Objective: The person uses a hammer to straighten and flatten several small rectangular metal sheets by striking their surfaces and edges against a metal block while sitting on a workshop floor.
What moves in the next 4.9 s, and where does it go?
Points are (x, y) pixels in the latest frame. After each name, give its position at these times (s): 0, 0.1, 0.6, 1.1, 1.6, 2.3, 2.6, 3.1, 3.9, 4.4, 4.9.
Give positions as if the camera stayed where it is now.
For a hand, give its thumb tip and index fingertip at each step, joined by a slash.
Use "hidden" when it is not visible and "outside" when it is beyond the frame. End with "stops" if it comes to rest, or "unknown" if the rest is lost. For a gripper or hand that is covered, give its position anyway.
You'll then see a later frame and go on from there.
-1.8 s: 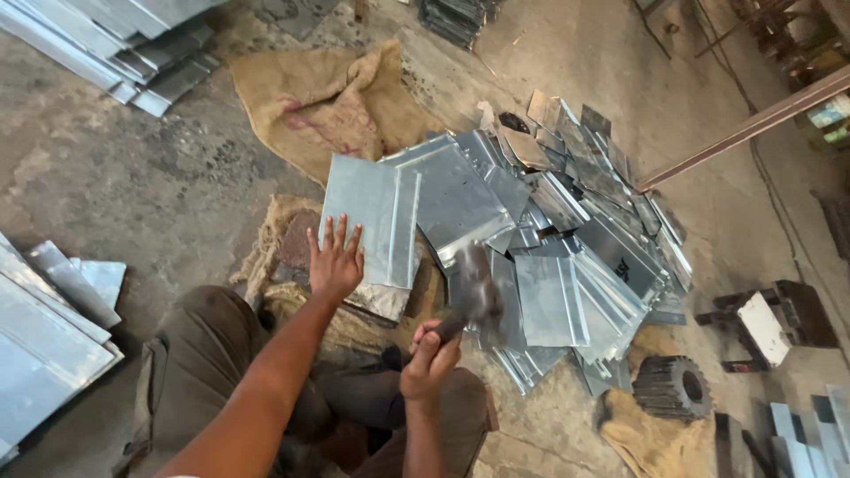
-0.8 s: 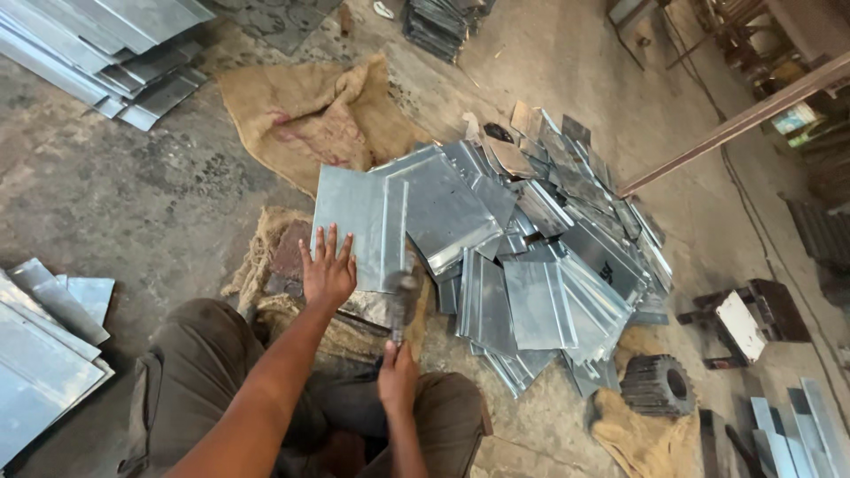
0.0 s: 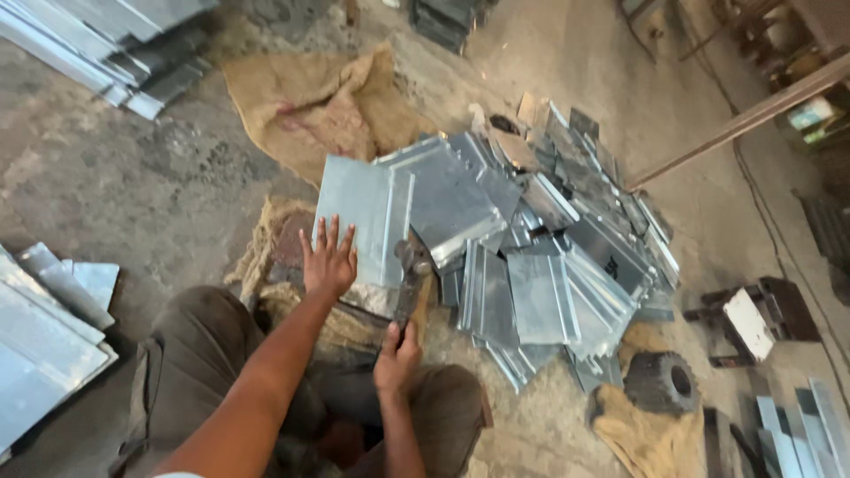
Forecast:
ball-peen hammer: (410, 276) (395, 280) (415, 291) (460, 310) (515, 355) (444, 310) (417, 354) (400, 342) (413, 331) stops
small ridged metal sheet: (364, 222) (362, 225) (361, 228) (344, 268) (390, 269) outside stops
small ridged metal sheet: (486, 295) (486, 295) (486, 295) (486, 295) (486, 295) (486, 295) (486, 295) (486, 295) (496, 291) (511, 281) (521, 298)
left hand: (353, 249)/(350, 224) (353, 251)/(349, 226) (349, 256)/(346, 230) (334, 302)/(326, 272) (327, 257)/(325, 264) outside (178, 291)/(173, 290) (454, 321)/(440, 320) (461, 312)/(442, 307) (484, 322)/(498, 300) (492, 324)/(502, 310)
right hand: (393, 326)/(397, 328) (391, 315)/(395, 320) (405, 329)/(403, 338) (451, 336)/(438, 345) (444, 324)/(431, 339) (435, 311)/(429, 332) (419, 341)/(415, 358) (384, 347)/(382, 361) (370, 331)/(368, 346) (378, 323)/(377, 339) (380, 330)/(380, 346)

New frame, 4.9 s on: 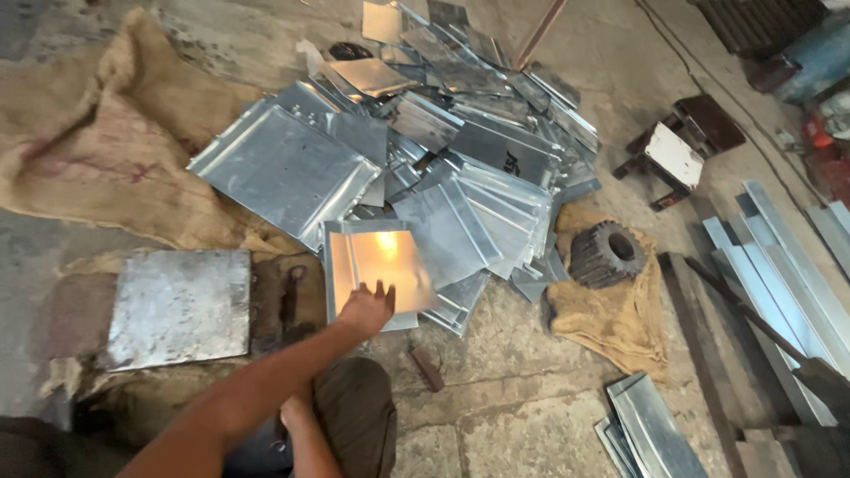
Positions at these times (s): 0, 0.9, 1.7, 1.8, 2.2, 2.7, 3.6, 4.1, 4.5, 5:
ball-peen hammer: (295, 339) (296, 387) (335, 302) (340, 309) (400, 342) (375, 313) (455, 370) (357, 272) (279, 326) (489, 421)
small ridged metal sheet: (380, 272) (207, 342) (203, 368) (199, 370) (184, 378) (188, 379) (179, 374) (176, 361) (178, 360) (182, 342)
left hand: (381, 301)/(388, 281) (215, 401)/(197, 399) (175, 378)/(138, 386) (173, 380)/(135, 387) (157, 385)/(125, 399) (160, 386)/(130, 399) (151, 382)/(120, 395) (152, 373)/(120, 384) (152, 366)/(120, 381) (155, 348)/(122, 362)
right hand: (254, 362)/(260, 378) (275, 376)/(282, 397) (323, 362)/(327, 355) (308, 381)/(314, 365) (285, 376)/(291, 345) (316, 382)/(308, 353) (322, 377)/(311, 345) (336, 340)/(327, 341) (270, 350)/(280, 364) (343, 410)/(333, 368)

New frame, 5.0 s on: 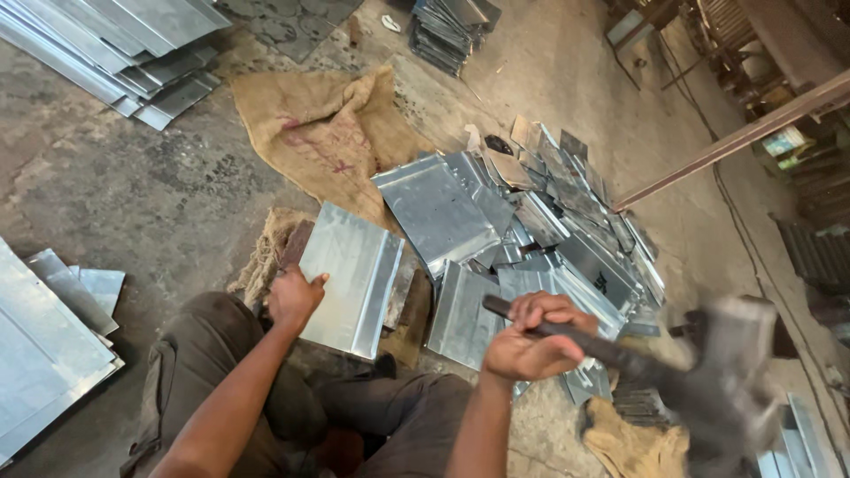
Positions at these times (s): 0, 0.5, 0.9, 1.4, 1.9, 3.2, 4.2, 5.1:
ball-peen hammer: (657, 374) (538, 286) (461, 295) (645, 373) (511, 280) (438, 291) (626, 376) (417, 309)
small ridged metal sheet: (347, 279) (346, 265) (351, 264) (352, 246) (352, 247) (356, 242) (349, 223) (342, 219)
left hand: (326, 275)/(296, 275) (327, 266)/(298, 268) (331, 262)/(302, 264) (336, 245)/(308, 233) (335, 247)/(308, 237) (337, 233)/(312, 235) (331, 223)/(305, 229) (322, 222)/(296, 229)
right hand: (549, 339)/(531, 318) (499, 320)/(482, 324) (433, 316)/(426, 324) (547, 340)/(528, 313) (479, 322)/(464, 318) (426, 318)/(417, 332) (544, 373)/(524, 344) (410, 339)/(407, 340)

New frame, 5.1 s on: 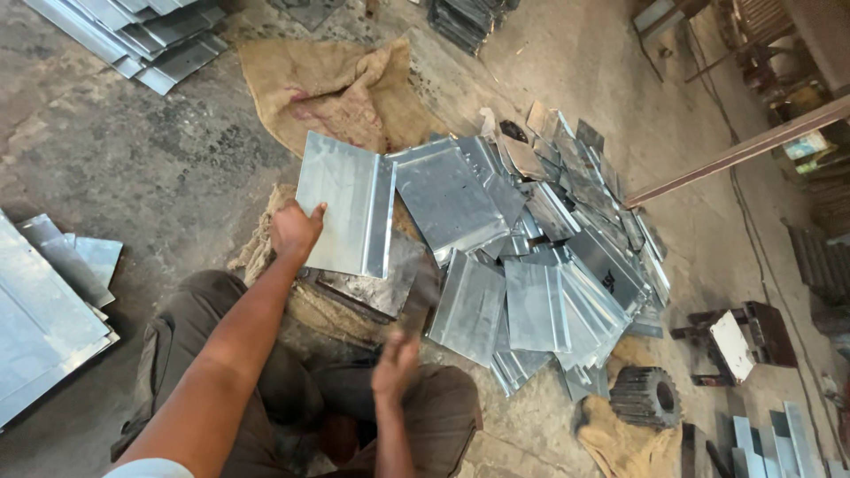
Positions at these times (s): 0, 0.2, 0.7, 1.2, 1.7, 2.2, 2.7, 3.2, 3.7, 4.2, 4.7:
ball-peen hammer: (417, 303) (468, 295) (404, 283) (414, 295) (455, 304) (482, 295) (509, 291) (467, 277) (441, 277) (412, 295) (405, 288)
small ridged metal sheet: (344, 204) (342, 207) (344, 206) (347, 213) (343, 220) (342, 225) (343, 229) (343, 240) (341, 242) (340, 255) (339, 260)
left hand: (324, 207)/(296, 212) (323, 207)/(296, 211) (325, 211)/(297, 210) (326, 216)/(298, 219) (323, 220)/(295, 218) (323, 225)/(295, 219) (321, 230)/(294, 212) (322, 237)/(294, 210) (320, 243)/(291, 226) (318, 250)/(288, 237) (319, 257)/(289, 258)
right hand: (408, 332)/(405, 333) (441, 329)/(426, 337) (399, 319)/(399, 335) (409, 323)/(404, 330) (423, 321)/(413, 325) (437, 330)/(426, 325) (457, 329)/(437, 331) (444, 322)/(423, 331) (428, 317)/(410, 329) (413, 315)/(403, 325) (411, 313)/(401, 323)

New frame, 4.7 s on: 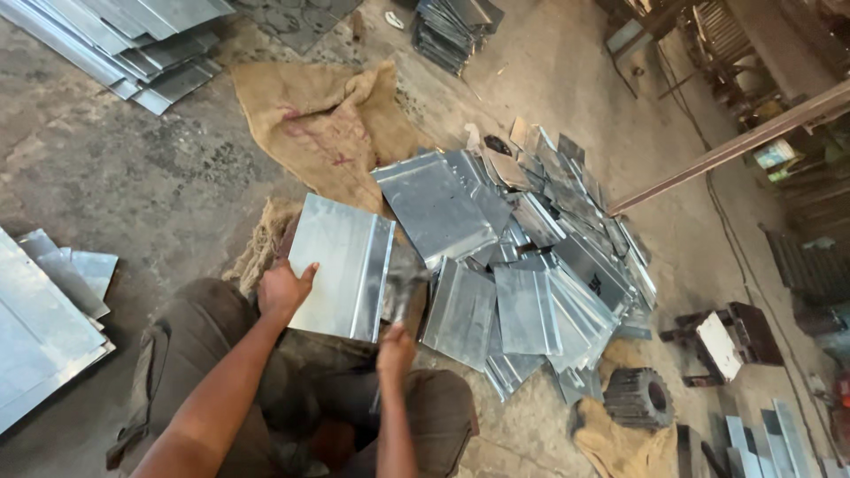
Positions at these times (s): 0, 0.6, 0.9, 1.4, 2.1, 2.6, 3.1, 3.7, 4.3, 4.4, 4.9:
ball-peen hammer: (402, 292) (402, 291) (490, 283) (477, 271) (450, 271) (489, 259) (520, 272) (473, 253) (458, 255) (435, 261) (449, 258)
small ridged metal sheet: (337, 267) (331, 272) (334, 282) (333, 280) (333, 289) (334, 287) (331, 296) (334, 299) (330, 308) stops
left hand: (318, 264)/(288, 267) (312, 269)/(282, 271) (311, 276)/(282, 277) (310, 277)/(280, 280) (310, 283)/(279, 285) (311, 286)/(280, 290) (308, 292)/(277, 297) (311, 295)/(278, 298) (306, 305)/(277, 310) stops
right hand: (408, 316)/(399, 326) (411, 312)/(399, 326) (444, 322)/(425, 319) (443, 317)/(422, 320) (424, 306)/(410, 311) (447, 293)/(433, 297) (474, 309)/(454, 310) (446, 301)/(427, 306) (427, 298)/(412, 301) (413, 295)/(407, 297) (418, 299)/(418, 293)

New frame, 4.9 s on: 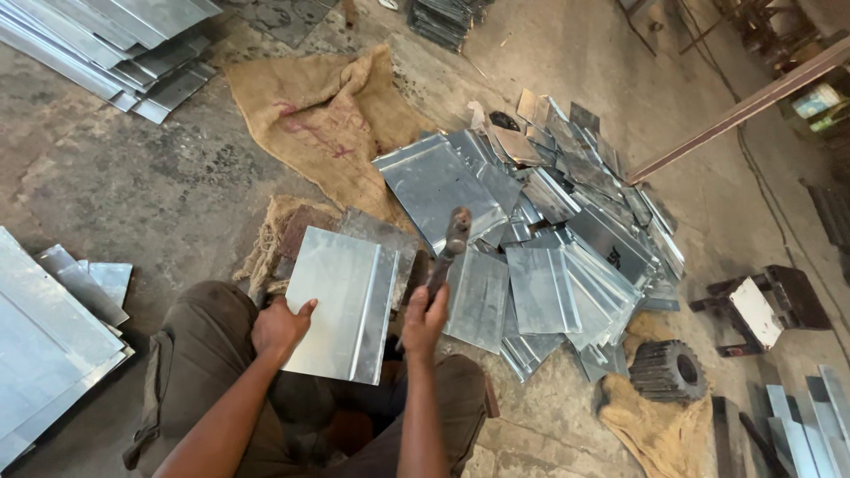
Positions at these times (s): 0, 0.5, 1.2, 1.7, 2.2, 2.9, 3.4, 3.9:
ball-peen hammer: (450, 250) (451, 251) (413, 260) (410, 267) (416, 263) (426, 269) (429, 269) (426, 261)
left hand: (314, 302)/(285, 309) (320, 302)/(288, 303) (323, 303)/(287, 303) (322, 298)/(288, 298) (325, 293)/(292, 295) stops
right hand: (421, 292)/(422, 286) (428, 293)/(432, 284) (412, 283)/(429, 264) (410, 292)/(425, 273) (413, 292)/(430, 270) (421, 305)/(435, 281) (419, 307)/(433, 285) (417, 301)/(432, 278)

